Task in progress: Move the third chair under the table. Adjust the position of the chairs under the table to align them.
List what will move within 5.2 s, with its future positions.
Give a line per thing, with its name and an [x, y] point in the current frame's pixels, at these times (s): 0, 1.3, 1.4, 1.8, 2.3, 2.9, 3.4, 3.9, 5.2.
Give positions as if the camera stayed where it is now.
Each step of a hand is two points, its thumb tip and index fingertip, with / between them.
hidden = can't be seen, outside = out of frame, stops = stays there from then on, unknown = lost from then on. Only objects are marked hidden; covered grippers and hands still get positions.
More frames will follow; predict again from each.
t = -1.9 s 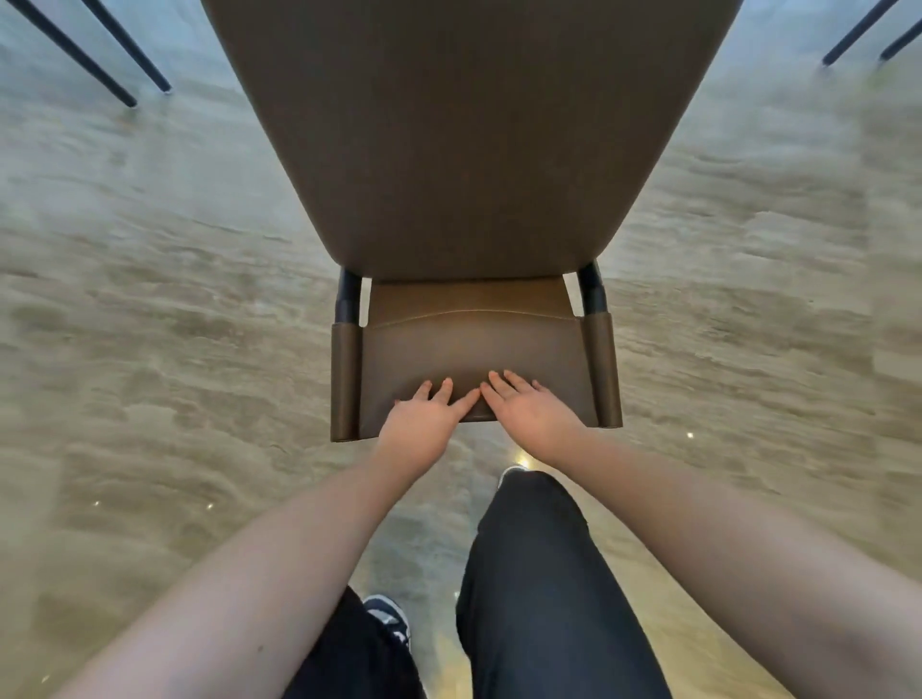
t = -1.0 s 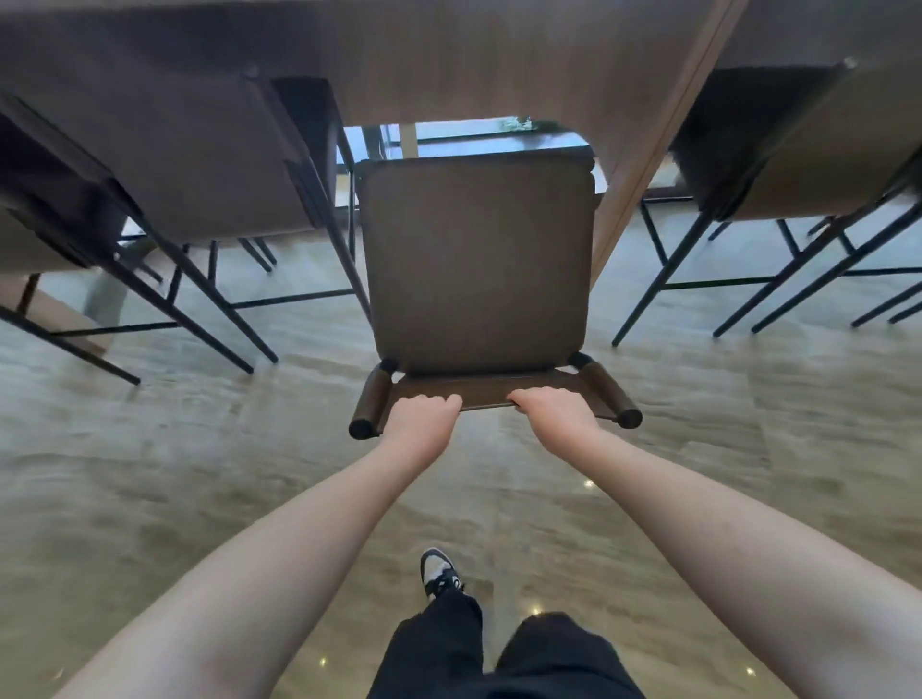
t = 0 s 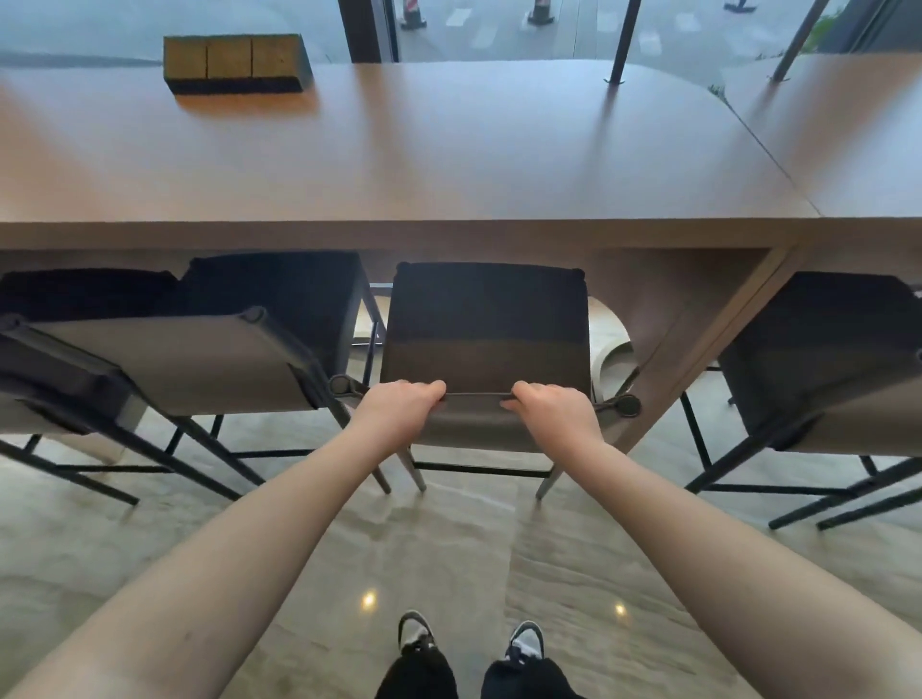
brown bar chair with black legs: [486, 368] [484, 325] [488, 326] [500, 333] [499, 335] [468, 334] [439, 343] [445, 341] [475, 346]
brown bar chair with black legs: [238, 346] [238, 346] [238, 346] [238, 346] [238, 346] [238, 346] [248, 358] [252, 361] [244, 355]
left hand: [433, 393]/[430, 393] [413, 324]/[405, 323] [417, 326]/[408, 326] [428, 339]/[429, 335] [423, 339]/[421, 334] [317, 321]/[303, 274] [270, 336]/[278, 305] [274, 331]/[274, 317] [275, 330]/[275, 313]
right hand: [519, 424]/[532, 418] [564, 333]/[570, 337] [572, 336]/[575, 337] [588, 340]/[597, 342] [581, 350]/[593, 350] [405, 353]/[416, 311] [367, 357]/[378, 333] [353, 338]/[367, 320] [356, 341]/[369, 324]

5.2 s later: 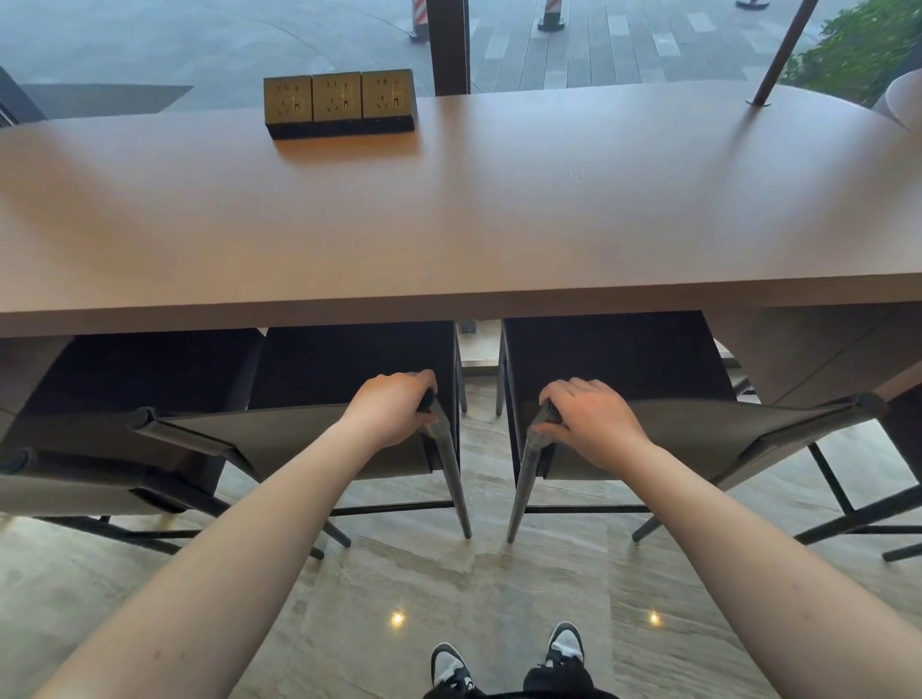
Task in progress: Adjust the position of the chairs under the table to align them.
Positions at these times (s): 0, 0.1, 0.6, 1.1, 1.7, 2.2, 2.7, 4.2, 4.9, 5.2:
brown bar chair with black legs: [634, 408] [634, 407] [633, 407] [631, 406] [634, 407] [612, 405] stops
brown bar chair with black legs: [127, 437] [127, 437] [127, 437] [127, 437] [127, 437] [127, 437] [127, 437] [123, 448] [112, 436] [103, 437]
left hand: [434, 411]/[430, 390] [433, 411]/[429, 389] [428, 415]/[428, 396] [429, 420]/[429, 402] [432, 424]/[429, 404] [398, 397]/[380, 353] [126, 449]/[120, 392] [63, 463]/[59, 446] [85, 444]/[74, 429] [74, 451]/[56, 437]
right hand: [535, 422]/[543, 400] [535, 422]/[543, 400] [534, 421]/[544, 399] [532, 423]/[544, 401] [533, 425]/[543, 403] [443, 384]/[462, 346] [196, 421]/[232, 382] [129, 434]/[148, 418] stops

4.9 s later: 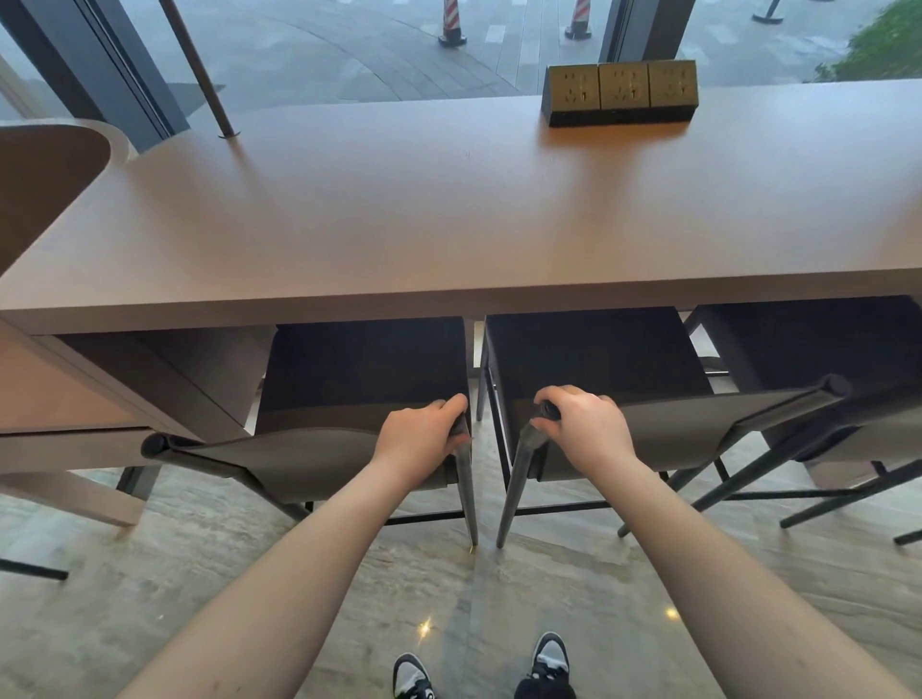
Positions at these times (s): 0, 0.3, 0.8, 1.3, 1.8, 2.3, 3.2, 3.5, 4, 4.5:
left hand: [466, 428]/[454, 412] [457, 435]/[442, 421] [458, 434]/[443, 420] [459, 433]/[445, 420] [458, 433]/[442, 421] [456, 435]/[443, 421] [474, 428]/[456, 374] [404, 406]/[381, 360] outside outside
right hand: [533, 413]/[539, 397] [532, 419]/[539, 395] [534, 417]/[542, 395] [533, 416]/[541, 392] [531, 417]/[540, 395] [532, 419]/[539, 394] [522, 424]/[535, 384] [481, 395]/[488, 358] [140, 522]/[160, 462] outside

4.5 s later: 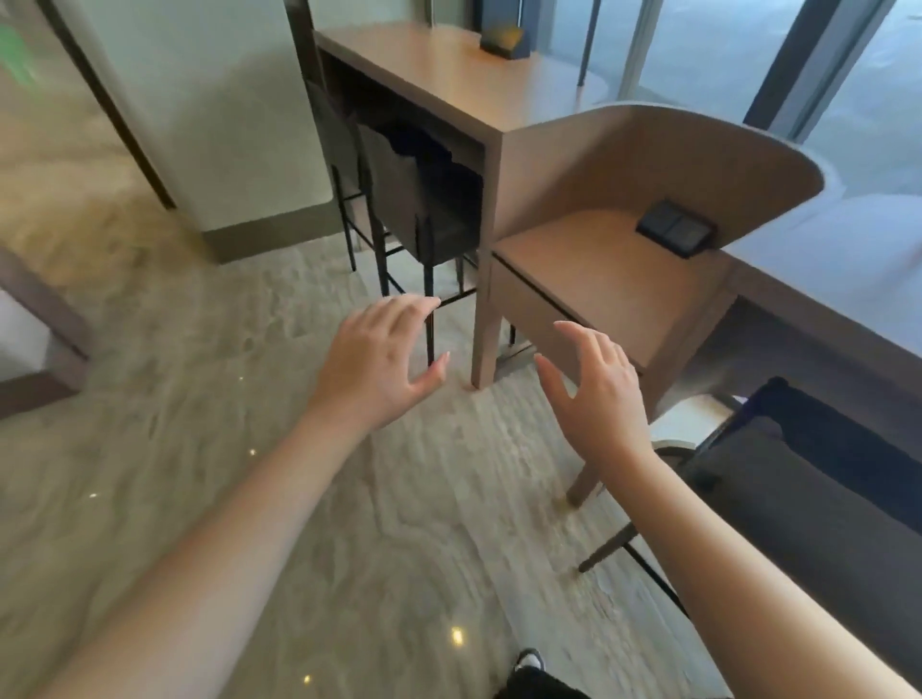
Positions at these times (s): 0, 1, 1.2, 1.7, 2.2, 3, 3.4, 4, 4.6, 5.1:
brown bar chair with black legs: [421, 202] [421, 202] [421, 202] [421, 202] [421, 202] [421, 202] [421, 202] [402, 179] [383, 148] [373, 130]
left hand: [443, 352]/[430, 308] [233, 33]/[222, 1] [199, 7]/outside outside [300, 11]/outside [315, 57]/[332, 46] [324, 68]/[339, 54] [341, 114]/[349, 110] [342, 114]/[349, 110] [345, 117]/[360, 108]
right hand: [541, 357]/[556, 326] [298, 55]/[321, 29] [259, 29]/[283, 4] [276, 2]/outside [320, 19]/[342, 8] [315, 57]/[337, 54] [323, 63]/[343, 59] [348, 140]/[357, 127] [354, 124]/[363, 116] [357, 136]/[370, 117]

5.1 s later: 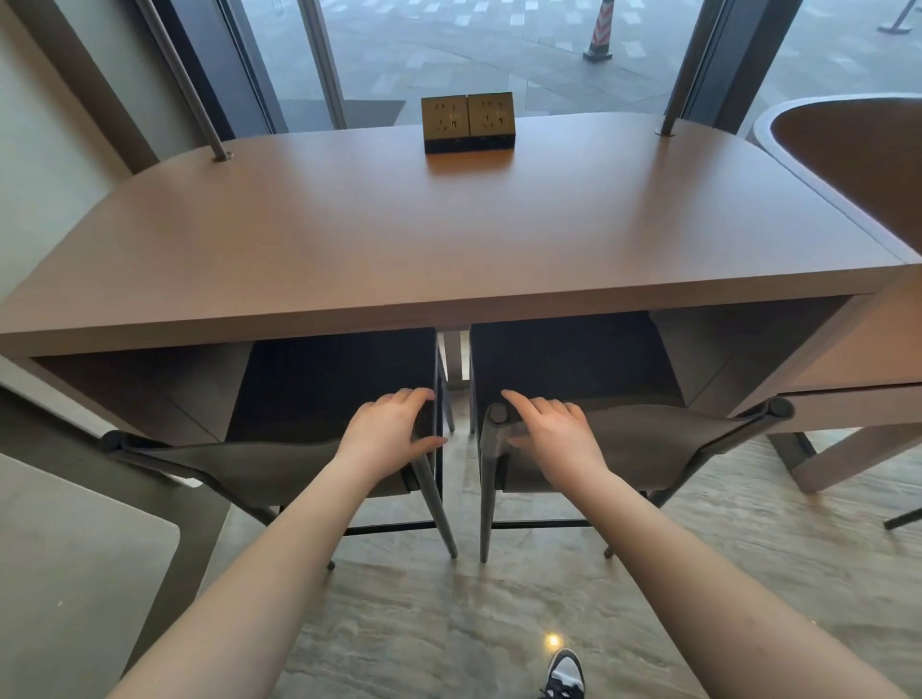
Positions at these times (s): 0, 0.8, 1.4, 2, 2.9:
brown bar chair with black legs: [588, 411] [613, 411] [622, 404] [609, 401] [582, 407]
left hand: [442, 434]/[430, 389] [524, 424]/[513, 424] [534, 418]/[525, 414] [412, 431]/[402, 393] [408, 429]/[399, 408]
right hand: [521, 442]/[510, 391] [768, 398]/[762, 373] [769, 382]/[749, 371] [501, 430]/[500, 393] [491, 418]/[494, 409]

